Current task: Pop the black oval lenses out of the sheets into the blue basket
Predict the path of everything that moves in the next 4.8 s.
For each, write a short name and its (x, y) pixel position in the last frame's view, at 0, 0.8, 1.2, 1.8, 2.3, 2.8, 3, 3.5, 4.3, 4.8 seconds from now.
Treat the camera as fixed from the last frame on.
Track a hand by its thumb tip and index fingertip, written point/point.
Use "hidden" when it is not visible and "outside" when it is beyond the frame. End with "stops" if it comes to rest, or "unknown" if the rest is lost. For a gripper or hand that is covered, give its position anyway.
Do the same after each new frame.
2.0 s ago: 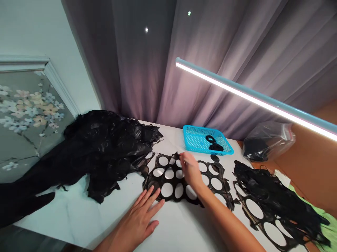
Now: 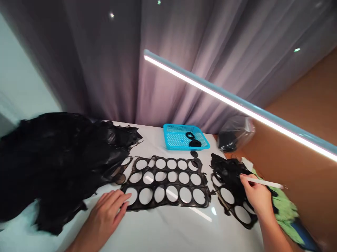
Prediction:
white pen-shaped picking tool: (262, 183) (220, 201) (215, 208) (225, 196) (213, 182) (209, 189) (213, 181) (212, 166) (203, 176) (215, 157)
left hand: (128, 206)/(135, 197) (188, 210)/(201, 200) (188, 211)/(200, 201) (189, 212)/(199, 201) (194, 206)/(200, 191) (192, 206)/(200, 192) (192, 207)/(200, 192) (193, 185)/(196, 173) (194, 185)/(196, 173) (185, 177)/(185, 168)
right hand: (240, 172)/(242, 179) (206, 196)/(210, 203) (204, 200)/(206, 206) (219, 185)/(215, 185) (202, 182)/(204, 185) (200, 185)/(198, 186) (208, 173)/(206, 173) (201, 166)/(203, 170) (198, 168)/(196, 169) (203, 156)/(204, 159)

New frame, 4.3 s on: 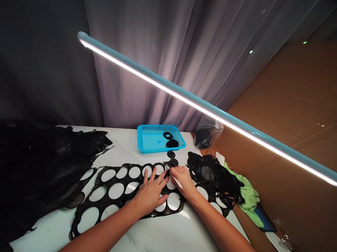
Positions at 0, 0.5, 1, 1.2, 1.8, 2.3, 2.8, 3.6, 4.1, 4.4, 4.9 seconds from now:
white pen-shaped picking tool: (177, 182) (188, 160) (169, 171) (168, 172) (193, 158) (186, 167) (171, 187) (166, 205) (191, 178) (181, 198) (173, 209)
bunch of thin black rings: hidden hidden (159, 170) (159, 170) (181, 159) (170, 169) (160, 188) (159, 184) (178, 178) (164, 198) (163, 200)
left hand: (168, 194)/(171, 179) (158, 186)/(159, 176) (153, 194)/(157, 180) (153, 194)/(157, 180) (153, 194)/(157, 181) (152, 197)/(157, 185) (151, 213)/(160, 194) (151, 213)/(158, 193) (152, 218)/(160, 200) (146, 232)/(159, 215) (145, 233)/(159, 216)
right hand: (173, 173)/(171, 174) (177, 161)/(178, 163) (160, 175)/(163, 178) (159, 176)/(162, 179) (183, 156)/(186, 159) (175, 168)/(178, 169) (161, 191)/(164, 194) (160, 194)/(158, 196) (177, 180)/(180, 184) (164, 204)/(171, 208) (162, 212)/(165, 215)

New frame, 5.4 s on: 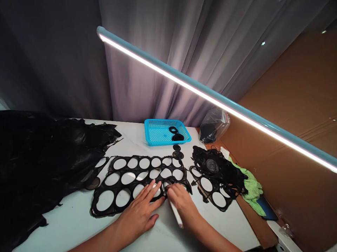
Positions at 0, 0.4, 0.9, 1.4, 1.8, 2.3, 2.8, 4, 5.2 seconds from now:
white pen-shaped picking tool: (175, 212) (196, 168) (187, 171) (167, 198) (166, 202) (161, 229) (208, 170) (185, 169) (169, 184)
bunch of thin black rings: (169, 184) (178, 173) (167, 174) (153, 193) (152, 193) (154, 192) (188, 166) (170, 172) (160, 179)
left hand: (153, 212)/(166, 200) (151, 217)/(165, 201) (141, 217)/(152, 202) (141, 218)/(151, 203) (141, 219)/(151, 203) (140, 219)/(151, 205) (138, 218)/(152, 206) (154, 199)/(161, 198) (147, 205)/(157, 189)
right hand: (173, 192)/(169, 194) (180, 169)/(185, 174) (169, 174)/(173, 177) (156, 200)/(161, 204) (156, 202)/(158, 206) (154, 204)/(151, 211) (190, 164)/(195, 170) (171, 167)/(175, 170) (160, 187)/(163, 189)

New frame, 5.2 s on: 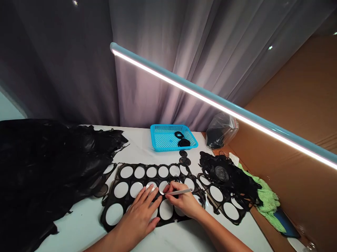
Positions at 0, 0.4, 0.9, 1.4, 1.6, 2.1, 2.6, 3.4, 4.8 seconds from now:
white pen-shaped picking tool: (178, 193) (174, 212) (177, 171) (174, 175) (175, 174) (171, 190) (192, 155) (161, 176) (162, 194)
bunch of thin black rings: (168, 187) (170, 185) (166, 170) (163, 172) (163, 172) (163, 172) (180, 158) (153, 172) (151, 193)
left hand: (155, 214)/(166, 197) (156, 214)/(164, 197) (161, 203)/(163, 183) (160, 201)/(163, 182) (159, 201)/(163, 182) (160, 201)/(162, 182) (157, 201)/(160, 182) (149, 201)/(150, 183) (143, 221)/(149, 202)
right hand: (168, 195)/(172, 198) (168, 195)/(164, 193) (168, 173)/(172, 176) (165, 178)/(168, 180) (165, 178)/(168, 180) (164, 182)/(161, 183) (180, 155)/(183, 158) (151, 179)/(156, 182) (152, 198)/(156, 201)

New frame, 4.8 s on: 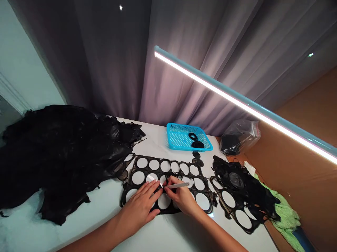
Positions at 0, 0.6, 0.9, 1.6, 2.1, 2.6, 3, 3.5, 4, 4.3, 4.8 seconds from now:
white pen-shaped picking tool: (177, 185) (200, 164) (201, 180) (178, 212) (179, 212) (195, 198) (179, 188) (173, 183) (168, 190) (165, 200) (175, 212)
bunch of thin black rings: (167, 183) (201, 158) (187, 180) (169, 198) (169, 197) (188, 184) (164, 189) (156, 191) (149, 199) (150, 205) (156, 219)
left hand: (158, 206)/(165, 190) (157, 206)/(164, 190) (155, 218)/(162, 207) (150, 229)/(162, 214) (149, 228)/(162, 215) (147, 228)/(162, 214) (143, 229)/(152, 210) (143, 209)/(149, 181) (147, 204)/(161, 177) (157, 198)/(168, 193) (154, 206)/(165, 202)
right hand: (167, 187)/(172, 190) (193, 163)/(193, 167) (185, 179)/(189, 186) (166, 211)/(170, 215) (167, 210)/(171, 215) (189, 187)/(187, 192) (165, 188)/(171, 193) (160, 189)/(168, 189) (155, 197)/(161, 195) (156, 211)/(160, 205) (175, 228)/(172, 223)

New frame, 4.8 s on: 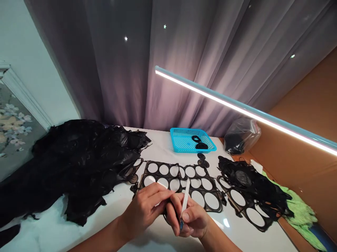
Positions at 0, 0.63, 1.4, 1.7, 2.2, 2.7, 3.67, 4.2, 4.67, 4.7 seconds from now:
white pen-shaped picking tool: (185, 202) (175, 207) (168, 229) (193, 163) (175, 182) (173, 186) (183, 159) (174, 171) (171, 182) (170, 187)
bunch of thin black rings: (168, 210) (173, 192) (170, 199) (184, 166) (165, 182) (165, 182) (172, 163) (168, 167) stops
left hand: (166, 199)/(175, 196) (150, 226)/(160, 212) (145, 225)/(159, 212) (145, 225)/(158, 213) (154, 206)/(161, 193) (154, 207)/(161, 193) (160, 190)/(163, 177) (160, 192)/(163, 178) stops
right hand: (186, 214)/(183, 213) (162, 210)/(164, 212) (166, 206)/(165, 210) (182, 163)/(184, 167) (165, 187)/(170, 188) (165, 190)/(167, 192) (171, 161)/(176, 164) (164, 175)/(169, 178) (163, 178)/(163, 182) (164, 177)/(163, 180)

